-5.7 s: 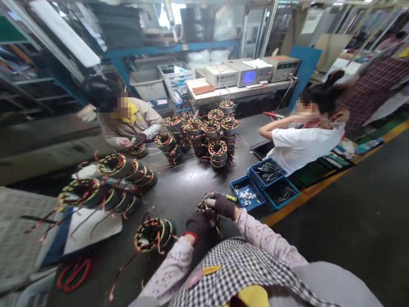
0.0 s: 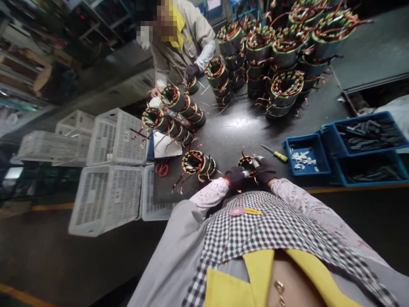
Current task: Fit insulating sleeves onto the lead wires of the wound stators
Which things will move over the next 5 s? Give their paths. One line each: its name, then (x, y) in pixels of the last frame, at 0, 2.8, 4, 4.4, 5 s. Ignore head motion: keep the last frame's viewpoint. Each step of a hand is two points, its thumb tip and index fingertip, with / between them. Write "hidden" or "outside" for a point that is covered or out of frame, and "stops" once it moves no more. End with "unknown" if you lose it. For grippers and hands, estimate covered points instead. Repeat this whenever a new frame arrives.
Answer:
wound stator with lead wires: (199, 165) hidden (157, 130) (165, 132) (165, 132)
wound stator with lead wires: (247, 167) (184, 162) (135, 120) (151, 124) (151, 124)
left hand: (248, 173)/(245, 176) (188, 168)/(189, 161) (154, 105)/(152, 108) unknown

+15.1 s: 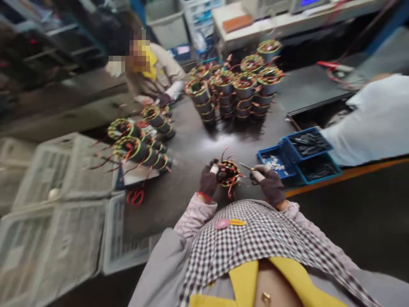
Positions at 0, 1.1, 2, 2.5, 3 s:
black insulating sleeve: (246, 167) (238, 172) hidden hidden hidden
left hand: (218, 164)/(217, 161) (231, 170)/(229, 168) (232, 170)/(229, 167) (234, 169)/(230, 168) (237, 173)/(234, 169)
right hand: (250, 173)/(251, 170) (242, 178)/(241, 177) (241, 179)/(239, 173) (237, 176)/(239, 178) (236, 174)/(235, 168)

